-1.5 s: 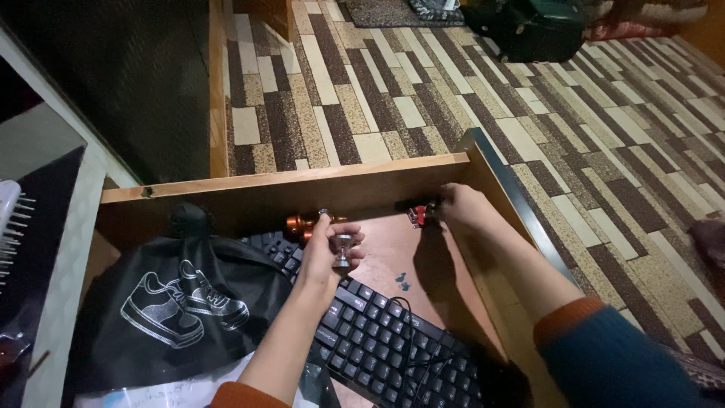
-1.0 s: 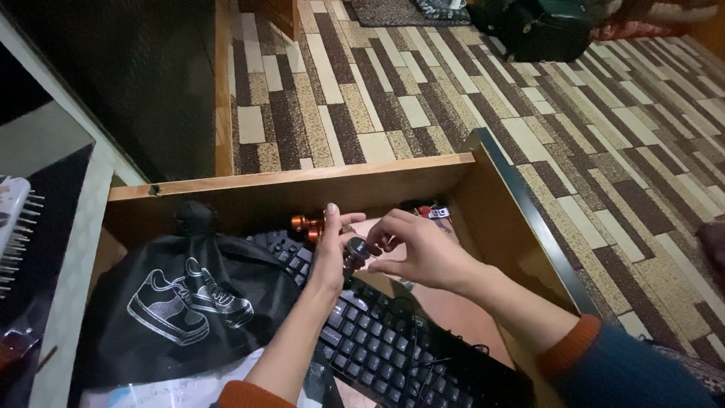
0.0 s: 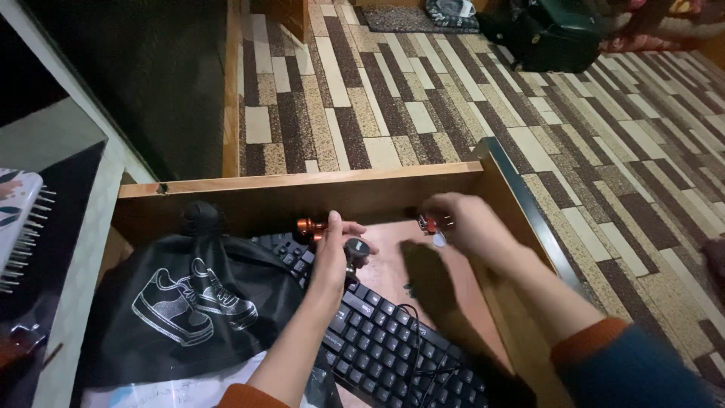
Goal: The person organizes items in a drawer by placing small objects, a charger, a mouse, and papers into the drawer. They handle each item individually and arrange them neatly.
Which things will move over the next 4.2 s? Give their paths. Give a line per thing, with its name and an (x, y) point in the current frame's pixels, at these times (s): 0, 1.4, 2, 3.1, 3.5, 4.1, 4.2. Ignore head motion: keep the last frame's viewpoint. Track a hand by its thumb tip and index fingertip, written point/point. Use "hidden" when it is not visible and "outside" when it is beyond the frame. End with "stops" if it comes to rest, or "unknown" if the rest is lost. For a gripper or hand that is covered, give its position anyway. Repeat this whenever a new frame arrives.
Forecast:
silver metal knob: (355, 253) (360, 254) (395, 224) (405, 217) stops
left hand: (332, 213)/(363, 231) (362, 237)/(375, 245) (353, 234)/(373, 241) (354, 237)/(367, 232) stops
right hand: (439, 232)/(426, 212) (370, 284)/(349, 283) (401, 228)/(390, 211) (427, 245)/(414, 241) (410, 259)/(392, 228) (407, 249)/(404, 244) (417, 231)/(419, 226)

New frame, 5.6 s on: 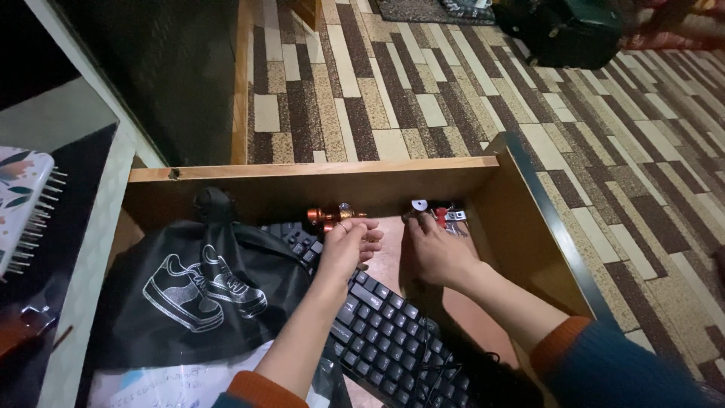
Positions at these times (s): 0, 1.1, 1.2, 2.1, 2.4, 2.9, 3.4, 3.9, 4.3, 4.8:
left hand: (362, 227)/(376, 224) (359, 230)/(372, 227) (359, 231)/(372, 228) (359, 225)/(373, 224) (360, 227)/(373, 225) (360, 227)/(373, 225) (360, 229)/(369, 227) (396, 219)/(404, 221) (669, 241)/(667, 232) (570, 317)/(563, 321)
right hand: (427, 266)/(414, 219) (421, 256)/(413, 239) (426, 253)/(425, 256) (437, 310)/(427, 310) (417, 323)/(430, 313) (408, 326)/(424, 312) (531, 283)/(509, 272) (702, 355)/(680, 348) (607, 331)/(595, 331) outside

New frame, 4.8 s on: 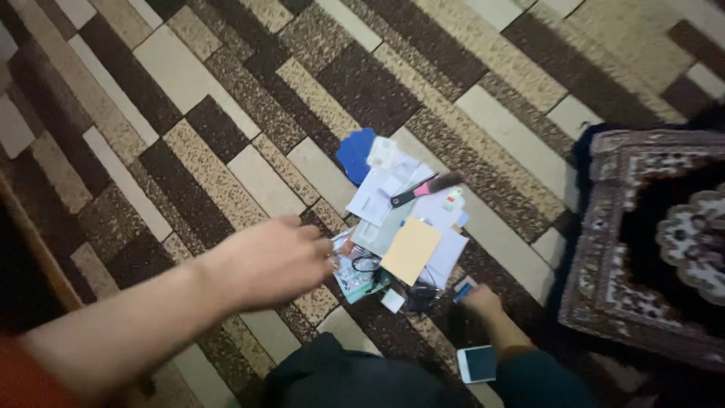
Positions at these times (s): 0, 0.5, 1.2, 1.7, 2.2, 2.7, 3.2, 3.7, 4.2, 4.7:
white wall charger: (392, 300) (392, 300) (379, 294) (306, 282) hidden outside outside outside outside hidden
blue battery: (462, 292) (459, 278) (429, 291) (335, 330) hidden hidden hidden hidden outside outside
left hand: (310, 267)/(311, 274) (305, 272)/(301, 276) (308, 287)/(313, 284) unknown
right hand: (461, 294)/(474, 290) (453, 279)/(473, 278) (370, 305)/(380, 277) (287, 327)/(294, 267) unknown

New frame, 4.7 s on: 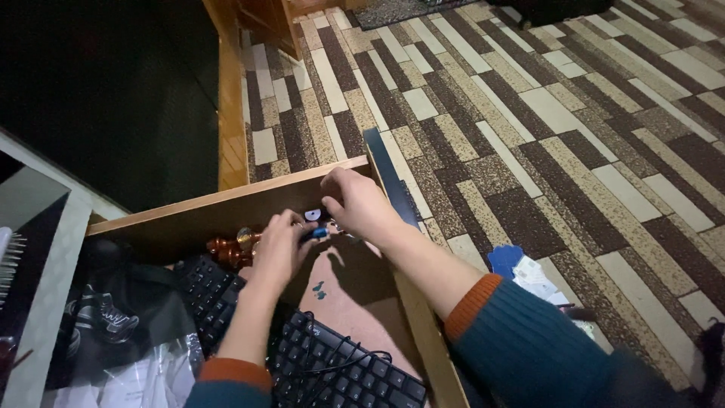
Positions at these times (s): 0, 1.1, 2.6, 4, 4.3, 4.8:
blue battery: (318, 232) (277, 240) stops
copper and gold finial: (230, 241) (230, 241) (230, 241) (233, 243) (245, 239) (213, 246)
copper and gold finial: (237, 256) hidden (255, 258) (259, 257) (259, 257) (263, 251)
left hand: (311, 247)/(316, 232) (279, 251)/(273, 236) (266, 272)/(259, 252) (230, 259)/(218, 250) (255, 244)/(251, 238) (284, 256)/(268, 230)
right hand: (323, 199)/(323, 186) (330, 202)/(325, 191) (331, 206)/(325, 197) stops

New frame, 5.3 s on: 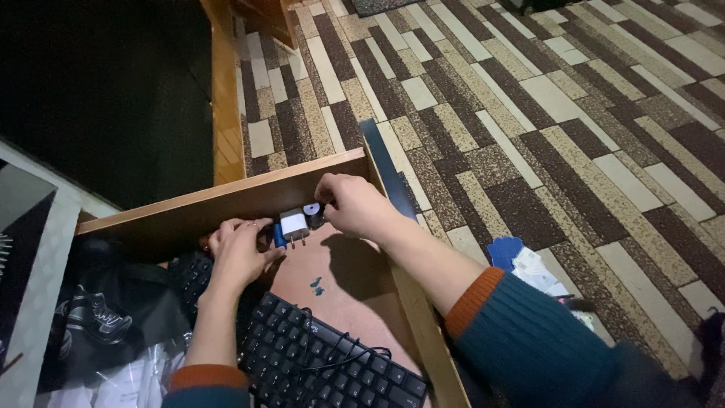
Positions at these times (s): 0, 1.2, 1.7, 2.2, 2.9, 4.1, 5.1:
black power adapter with cord: hidden hidden hidden hidden (538, 399) (538, 399) outside
left hand: (281, 252)/(269, 221) (285, 252)/(270, 219) (284, 249)/(271, 219) (288, 236)/(270, 218) outside/(497, 407) (547, 388)/(542, 384) (521, 383)/(520, 382)
right hand: (327, 206)/(321, 196) (327, 212)/(323, 204) (327, 210)/(324, 203) (331, 219)/(325, 211) (554, 366)/(540, 357) outside outside

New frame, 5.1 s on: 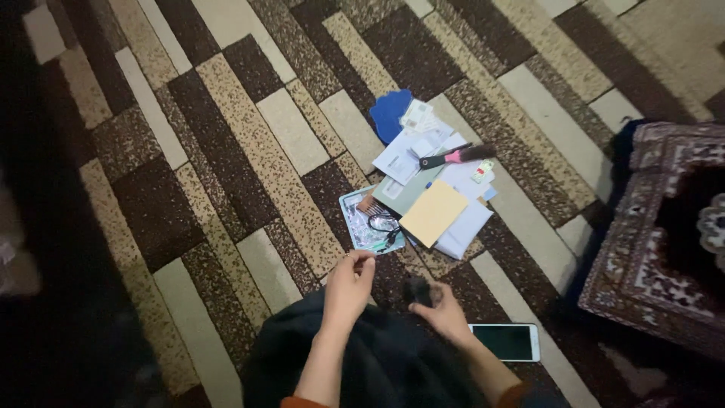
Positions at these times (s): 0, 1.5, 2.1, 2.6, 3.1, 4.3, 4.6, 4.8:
black power adapter with cord: (418, 294) outside outside outside outside outside outside outside
left hand: (370, 261)/(374, 260) outside outside outside outside outside outside outside
right hand: (409, 306)/(430, 286) outside outside outside outside outside outside outside

